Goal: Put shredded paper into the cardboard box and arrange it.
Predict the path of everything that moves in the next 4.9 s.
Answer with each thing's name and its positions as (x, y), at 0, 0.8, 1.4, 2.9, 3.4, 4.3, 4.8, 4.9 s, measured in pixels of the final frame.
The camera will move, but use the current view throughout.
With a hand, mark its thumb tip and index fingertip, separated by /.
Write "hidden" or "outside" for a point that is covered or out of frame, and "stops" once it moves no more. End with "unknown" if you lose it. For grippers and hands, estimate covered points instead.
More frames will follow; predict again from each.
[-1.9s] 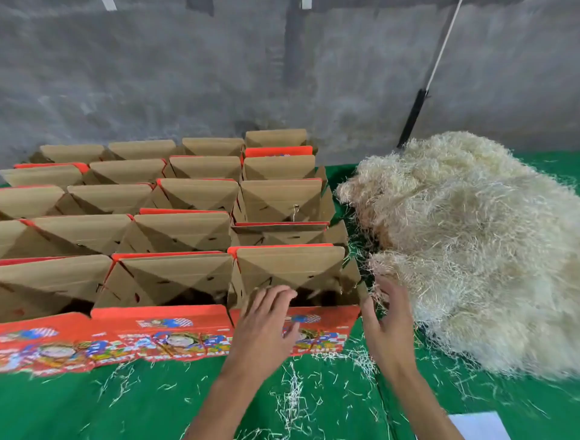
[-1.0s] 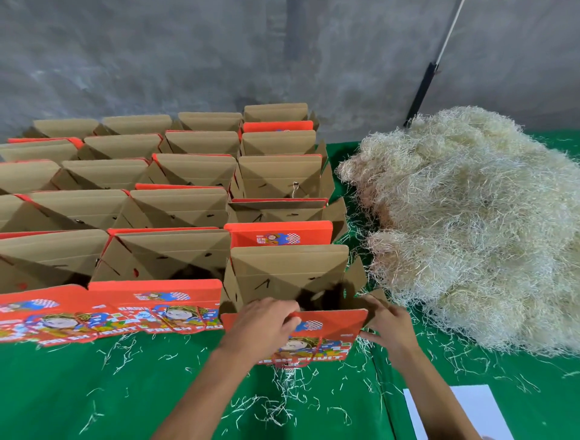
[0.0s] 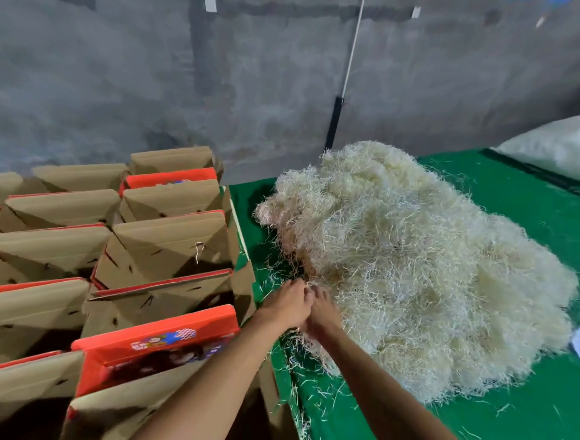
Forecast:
bunch of shredded paper: (313, 313) (303, 281) (244, 251) (204, 256) (175, 261) (253, 243) (261, 226) (255, 228)
left hand: (310, 293)/(303, 294) (301, 255)/(296, 256) (242, 229)/(232, 247) (179, 251)/(210, 257) (157, 223)/(158, 226) (267, 254)/(262, 250) (266, 221)/(249, 227) (260, 229)/(245, 240)
right hand: (302, 317)/(304, 287) (299, 270)/(295, 268) (245, 248)/(251, 259) (215, 231)/(204, 239) (202, 327)/(224, 298) (264, 251)/(278, 237) (295, 286)/(304, 276) (308, 283)/(316, 260)

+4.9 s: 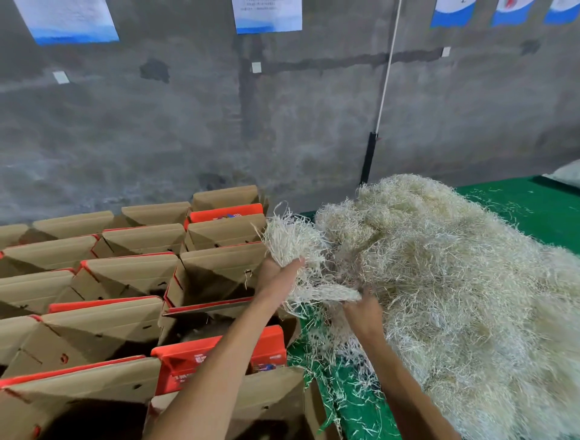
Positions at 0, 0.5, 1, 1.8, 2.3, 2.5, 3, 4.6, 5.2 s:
bunch of shredded paper: (299, 256) (286, 268) (263, 298) (227, 360) (239, 359) (219, 337) (229, 353) (236, 372) (235, 379)
left hand: (304, 257)/(291, 267) (281, 283)/(278, 284) (273, 324)/(265, 290) (203, 304)/(193, 315) (211, 325)/(214, 334) (156, 315)/(155, 319) (227, 320)/(229, 327) (184, 350)/(192, 347) (211, 345)/(193, 340)
right hand: (349, 310)/(356, 288) (302, 287)/(296, 272) (261, 281)/(285, 284) (242, 301)/(253, 335) (249, 319)/(248, 353) (287, 316)/(284, 325) (229, 322)/(224, 322) (268, 311)/(266, 349) (242, 318)/(252, 344)

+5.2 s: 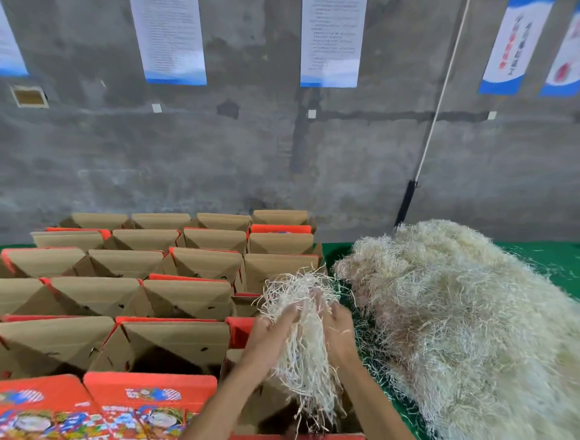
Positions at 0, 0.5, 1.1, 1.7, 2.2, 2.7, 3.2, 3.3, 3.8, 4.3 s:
bunch of shredded paper: (304, 336) (290, 328) (298, 334) (285, 387) (288, 425) (286, 436) outside outside outside (285, 434)
left hand: (294, 304)/(267, 310) (261, 296)/(233, 307) (300, 309)/(280, 319) (280, 385)/(272, 395) outside (259, 431)/(244, 434) outside outside outside outside
right hand: (318, 290)/(318, 314) (353, 287)/(344, 310) (330, 311)/(314, 316) (307, 400)/(310, 390) outside/(319, 439) outside outside/(286, 431) outside outside outside

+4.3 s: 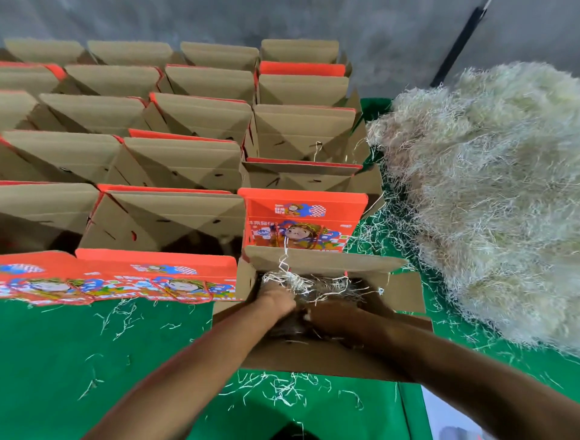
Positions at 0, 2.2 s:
bunch of shredded paper: (308, 298) (313, 309)
left hand: (282, 302)/(282, 301) (295, 321)/(307, 311)
right hand: (307, 319)/(314, 319) (340, 324)/(335, 317)

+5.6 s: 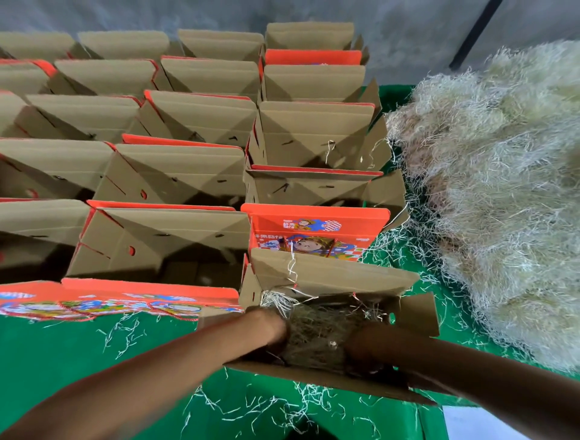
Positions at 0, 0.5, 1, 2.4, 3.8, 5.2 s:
bunch of shredded paper: (315, 334) (313, 334) (311, 335) (307, 340) (322, 346) hidden

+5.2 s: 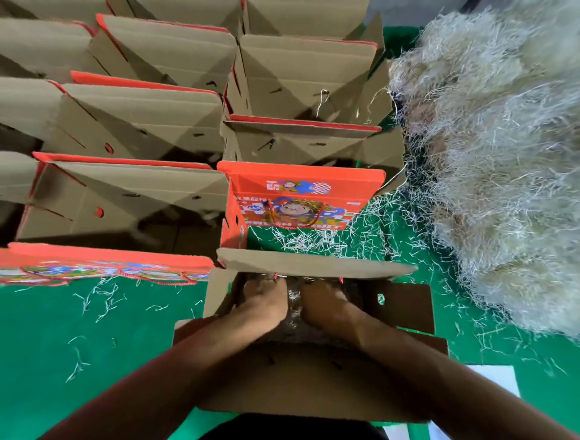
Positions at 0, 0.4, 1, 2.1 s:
bunch of shredded paper: hidden (293, 311) (304, 312) (316, 337)

